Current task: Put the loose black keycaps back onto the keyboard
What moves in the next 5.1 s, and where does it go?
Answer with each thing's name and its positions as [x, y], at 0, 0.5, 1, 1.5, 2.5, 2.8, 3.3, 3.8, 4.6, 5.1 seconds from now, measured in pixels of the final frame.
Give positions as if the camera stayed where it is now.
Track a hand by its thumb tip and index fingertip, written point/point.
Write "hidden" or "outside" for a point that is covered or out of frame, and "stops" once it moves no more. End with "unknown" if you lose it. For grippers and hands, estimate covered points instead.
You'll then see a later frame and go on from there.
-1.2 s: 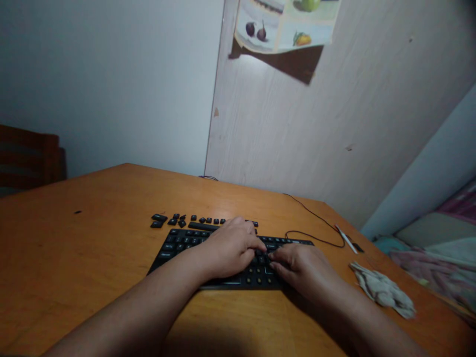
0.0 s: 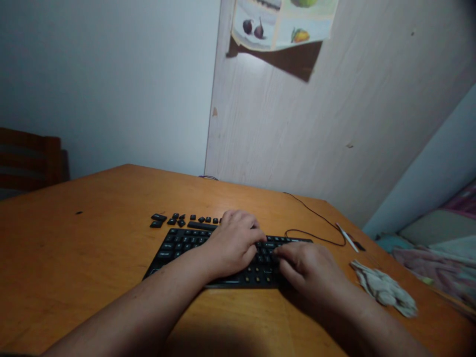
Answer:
left hand: [251, 245]/[265, 245] [235, 215]/[244, 214] [218, 198]/[226, 196] [208, 191]/[214, 188] [198, 188]/[203, 184] [197, 188]/[204, 184] [194, 187]/[200, 183] [172, 178]/[174, 174] [136, 200]/[139, 202] [144, 203]/[151, 205]
right hand: [283, 261]/[278, 268] [279, 267]/[265, 265] [274, 271]/[257, 261] [265, 273]/[246, 261] [282, 266]/[264, 267] [271, 273]/[247, 263] [284, 261]/[275, 265] [291, 238]/[281, 232] [277, 230]/[277, 231] [217, 214]/[217, 219]

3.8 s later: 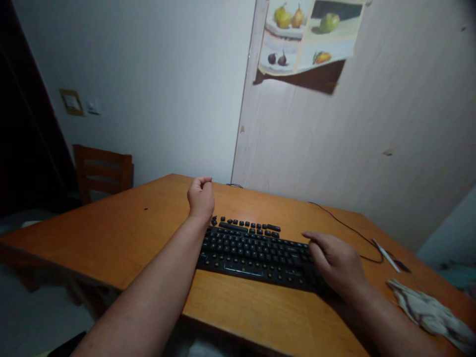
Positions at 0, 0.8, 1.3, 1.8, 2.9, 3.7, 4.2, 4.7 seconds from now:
wide black keycap: [198, 216] [198, 216] [198, 216] [198, 216] [199, 217] [204, 240] [203, 254] [203, 254]
left hand: [210, 184]/[211, 181] [183, 201]/[184, 202] [187, 203]/[191, 206] [191, 205]/[195, 209] stops
right hand: [313, 243]/[303, 237] [300, 234]/[300, 236] [244, 215]/[244, 219] [209, 217]/[210, 220] [199, 220]/[204, 219] [211, 244]/[213, 245] [209, 257]/[211, 259] [208, 257]/[214, 261]

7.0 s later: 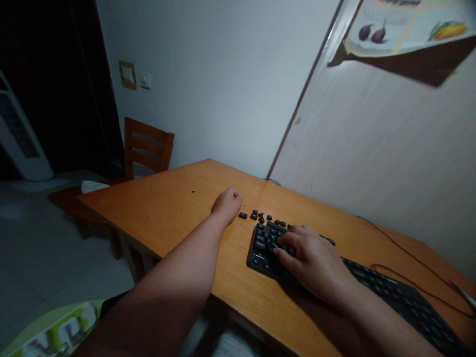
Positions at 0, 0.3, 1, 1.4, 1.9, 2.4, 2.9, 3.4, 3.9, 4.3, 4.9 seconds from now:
wide black keycap: [277, 247] [274, 248] [263, 254] [261, 255] [270, 249] [279, 232] [280, 230] [275, 229] stops
left hand: [237, 199]/[238, 200] [238, 199]/[239, 201] [238, 199]/[239, 200] [238, 199]/[239, 200] [239, 197]/[240, 198] [268, 202]/[268, 201] [279, 224]/[283, 222] [272, 229]/[278, 224] [268, 230]/[278, 223] [272, 230]/[275, 221] [269, 227]/[273, 217]
right hand: [279, 250]/[280, 252] [279, 252]/[279, 253] [267, 258]/[268, 263] [266, 257]/[269, 266] [275, 251]/[277, 253] [281, 230]/[281, 240] [284, 229]/[279, 232] [276, 237]/[278, 234] [274, 235]/[283, 232] [279, 230]/[281, 229] [277, 234]/[281, 234]

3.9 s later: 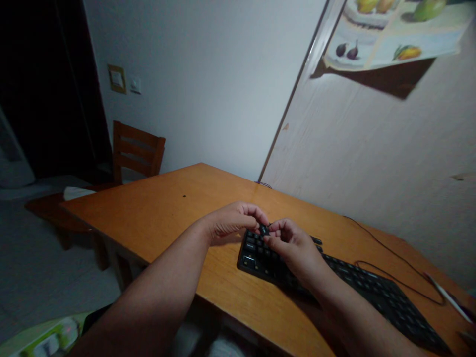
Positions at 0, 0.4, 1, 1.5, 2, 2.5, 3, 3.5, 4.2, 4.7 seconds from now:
wide black keycap: [264, 231] [264, 230] [264, 228] [265, 229] [256, 252] [253, 255] stops
left hand: [257, 232]/[267, 226] [261, 232]/[264, 223] [258, 229]/[262, 220] [261, 231]/[262, 222] [259, 224]/[256, 220] [254, 250]/[244, 240] [250, 256]/[242, 243] [252, 255]/[242, 242] [250, 253]/[241, 241] [254, 248]/[241, 239]
right hand: [262, 236]/[272, 234] [268, 232]/[270, 231] [265, 235]/[270, 236] [267, 237]/[267, 233] [261, 259]/[261, 257] [259, 261]/[259, 261] [259, 264]/[260, 262] [261, 259]/[263, 263] [260, 262]/[262, 263] [266, 258]/[268, 264]

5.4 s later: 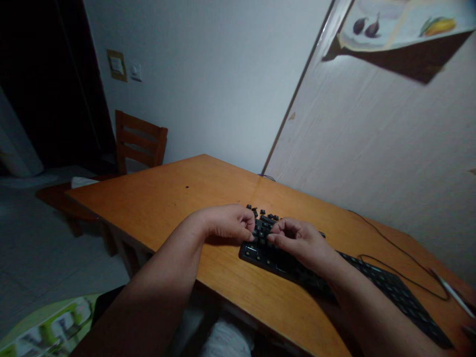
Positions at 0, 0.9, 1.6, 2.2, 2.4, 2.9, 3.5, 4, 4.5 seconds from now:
wide black keycap: [252, 246] [249, 244] [249, 241] [256, 219] [267, 221] [274, 220] stops
left hand: [252, 242]/[251, 237] [242, 250]/[243, 249] [247, 241]/[244, 245] [255, 223]/[256, 222] [268, 219]/[266, 219] [276, 221]/[275, 216] [273, 214]/[272, 214] [270, 220]/[268, 212] [269, 217]/[267, 211]
right hand: [270, 238]/[275, 239] [271, 229]/[276, 232] [272, 228]/[276, 231] [269, 233]/[272, 235] [272, 231]/[273, 231] [275, 226]/[274, 225] [278, 216]/[271, 226] [274, 225]/[275, 220] [276, 226]/[277, 225]

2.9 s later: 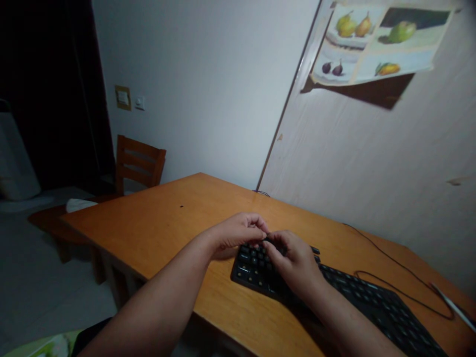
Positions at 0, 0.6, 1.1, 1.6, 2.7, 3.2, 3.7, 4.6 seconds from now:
wide black keycap: [266, 238] [264, 239] [264, 237] [264, 237] [248, 264] stops
left hand: [267, 239]/[266, 235] [264, 233]/[263, 232] [262, 239]/[260, 231] [260, 236]/[258, 230] [246, 263]/[252, 232] stops
right hand: [267, 244]/[266, 243] [268, 235]/[263, 245] [266, 244]/[267, 239] [268, 245]/[269, 243] [254, 272]/[251, 272] [254, 272]/[251, 273] [255, 272]/[253, 273] [257, 272]/[254, 278]

